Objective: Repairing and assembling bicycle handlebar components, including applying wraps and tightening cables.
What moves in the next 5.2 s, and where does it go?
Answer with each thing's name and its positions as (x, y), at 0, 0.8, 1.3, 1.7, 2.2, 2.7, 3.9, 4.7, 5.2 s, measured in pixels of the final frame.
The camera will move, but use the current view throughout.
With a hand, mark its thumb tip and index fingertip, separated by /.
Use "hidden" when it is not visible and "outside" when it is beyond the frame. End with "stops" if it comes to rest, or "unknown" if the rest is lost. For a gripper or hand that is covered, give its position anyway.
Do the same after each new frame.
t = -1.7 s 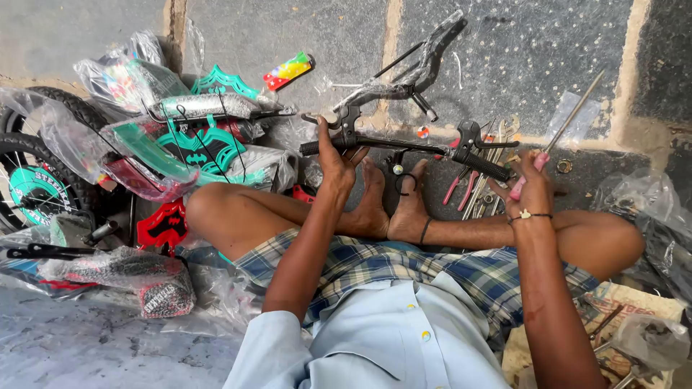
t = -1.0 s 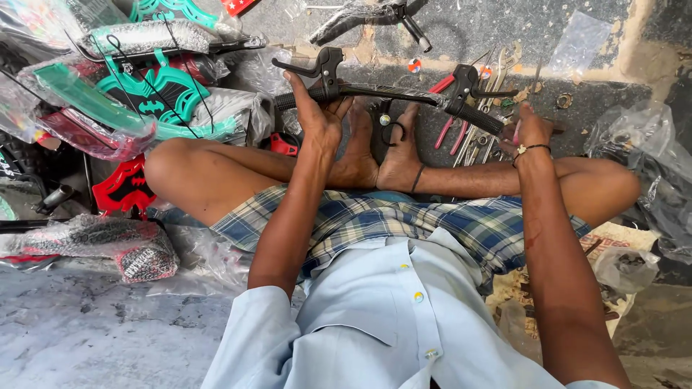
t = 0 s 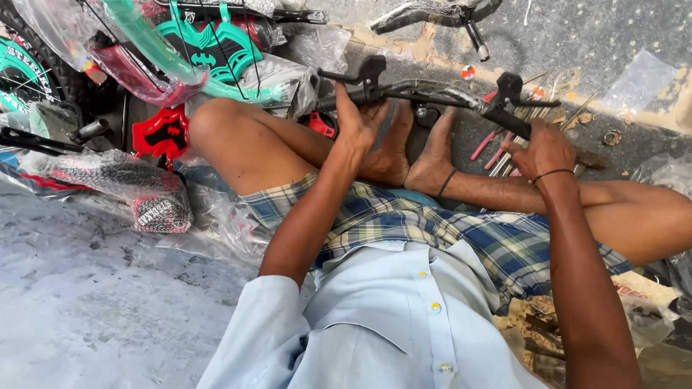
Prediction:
black handlebar with brake levers: (432, 95) (447, 93) (458, 7) (458, 7) (458, 7) (458, 7) (458, 7) (458, 7) (472, 59)
colorful star-print pad wrap: hidden outside (466, 5) (475, 81) (480, 117) (476, 114) (523, 149) stops
white foam tube: hidden hidden hidden hidden (482, 96) (475, 87) (467, 162) (457, 117) (449, 78)
left hand: (335, 80)/(368, 79) outside (440, 69)/(465, 30) (425, 103)/(422, 93) (454, 135)/(463, 140) (450, 124)/(461, 117) (475, 149)/(469, 146) (458, 128)/(447, 118) (387, 67)/(371, 45)
right hand: (510, 140)/(531, 135) (500, 145)/(515, 126) (472, 38)/outside (477, 140)/(493, 127) (480, 147)/(472, 148) (521, 148)/(525, 149) (462, 171)/(467, 160) (459, 135)/(470, 108) (447, 88)/(458, 79)

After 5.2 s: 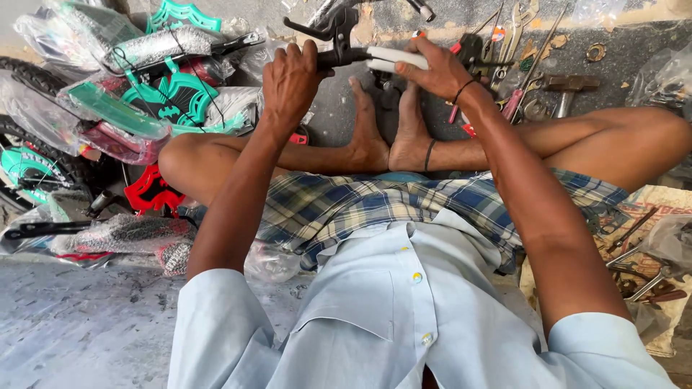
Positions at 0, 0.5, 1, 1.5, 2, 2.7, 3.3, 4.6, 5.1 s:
black handlebar with brake levers: (391, 58) (352, 93) (361, 89) (381, 77) (374, 94) (298, 125) (333, 118) (312, 140) (342, 118)
colorful star-print pad wrap: (470, 130) (474, 109) (476, 95) (478, 85) (563, 2) (363, 76) (366, 83) (374, 60) (401, 75)
white foam tube: (397, 59) (379, 91) (398, 84) (402, 74) (395, 90) (370, 99) (375, 98) (373, 113) (381, 107)
left hand: (330, 73)/(305, 59) (319, 124)/(294, 110) (394, 107)/(388, 61) (400, 88)/(392, 58) (389, 103)/(388, 60) (360, 118)/(347, 93) (361, 113)/(352, 105) (368, 104)/(365, 97) (373, 104)/(374, 95)
right hand: (398, 71)/(407, 57) (392, 106)/(388, 80) (401, 93)/(396, 72) (466, 107)/(495, 85) outside (380, 68)/(367, 62) (375, 74)/(371, 75) (393, 47)/(393, 38) (411, 80)/(410, 70)

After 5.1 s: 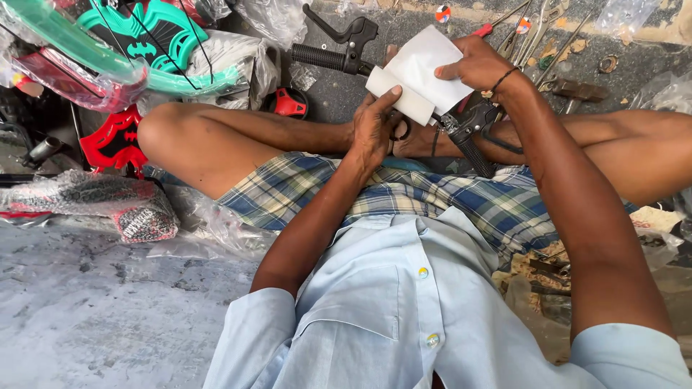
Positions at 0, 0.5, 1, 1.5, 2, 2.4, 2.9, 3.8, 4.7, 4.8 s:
colorful star-print pad wrap: (430, 67) (422, 75) (396, 99) (390, 97) (400, 90) (399, 88) (398, 93) (401, 87) (389, 101) (391, 98)
left hand: (397, 90)/(393, 82) (380, 94)/(385, 101) (367, 93)/(374, 103) (379, 106)/(383, 104) (378, 94)/(392, 98) (398, 89)/(373, 91) (410, 93)/(376, 70) (421, 97)/(382, 61) (411, 112)/(366, 59) (410, 121)/(367, 58)
right hand: (436, 74)/(436, 64) (432, 71)/(433, 64) (401, 100)/(402, 81) (391, 101)/(400, 84) (413, 87)/(411, 86) (414, 83)/(409, 83) (415, 91)/(412, 86) (416, 85)/(415, 76) (411, 111)/(402, 96) (409, 111)/(403, 93)

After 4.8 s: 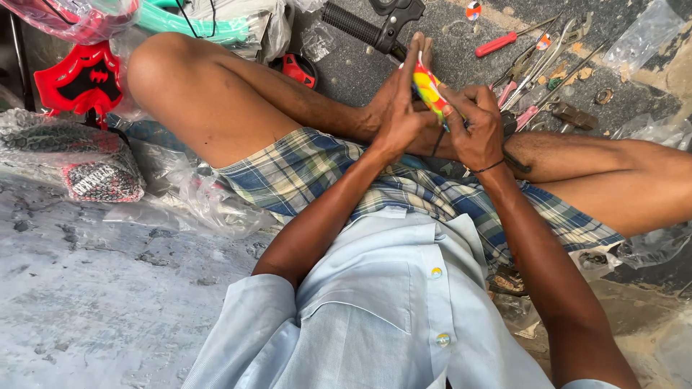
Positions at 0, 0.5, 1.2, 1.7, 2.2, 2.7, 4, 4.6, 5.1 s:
black handlebar with brake levers: (428, 91) (436, 91) (438, 75) outside outside outside outside stops
colorful star-print pad wrap: (428, 90) (436, 87) (439, 75) outside outside outside outside stops
plastic-wrapped handlebar with stem: hidden hidden hidden outside outside outside (428, 38) (436, 77) (436, 77)
left hand: (439, 119)/(417, 39) (434, 76)/(429, 55) (430, 42)/(436, 31) unknown
right hand: (443, 109)/(443, 88) (446, 125)/(439, 94) (460, 151)/(484, 118) (526, 173)/(544, 160) (587, 84)/(592, 83) outside (370, 118)/(363, 124) (429, 87)/(425, 90) (437, 85)/(431, 86)

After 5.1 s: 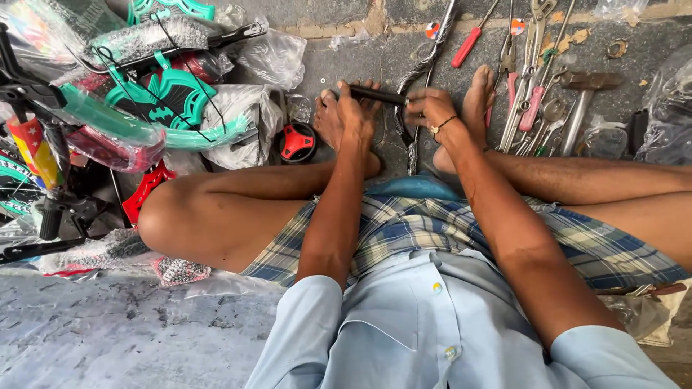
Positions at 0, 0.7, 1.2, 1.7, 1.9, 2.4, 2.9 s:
plastic-wrapped handlebar with stem: (405, 97) (405, 99) (404, 104) (426, 100) (424, 99) (399, 103) (392, 108)
long silver stem bolt: hidden hidden hidden (440, 90) (465, 92) (431, 73) (397, 54)
left hand: (338, 84)/(360, 82) (338, 86)/(359, 85) (336, 88)/(357, 87) (320, 51)/(320, 48) (398, 58)/(393, 47) (367, 66)/(356, 68) (295, 40)/(291, 47)
right hand: (417, 97)/(412, 99) (412, 102)/(410, 100) (415, 105)/(411, 104) (461, 88)/(457, 89) (499, 84)/(498, 84) (421, 61)/(414, 51) (420, 47)/(420, 44)

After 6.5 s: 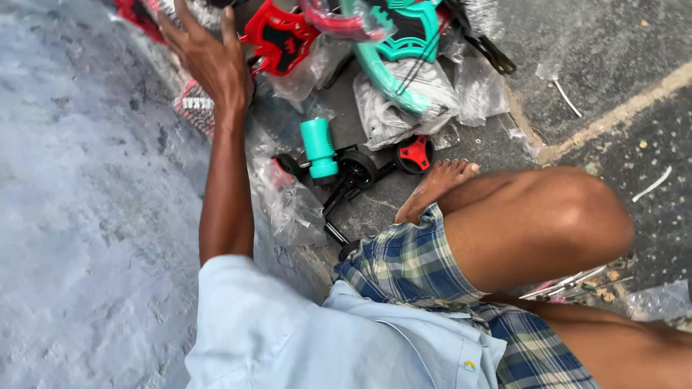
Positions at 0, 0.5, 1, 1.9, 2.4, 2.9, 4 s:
red bottle in plastic bag: hidden hidden outside outside (679, 346) (644, 344) (559, 318)
left hand: (236, 10)/outside (456, 48)/(453, 53) outside (686, 307)/(676, 291) (651, 346)/(633, 335) (658, 345)/(635, 328) (587, 269)/(561, 262)

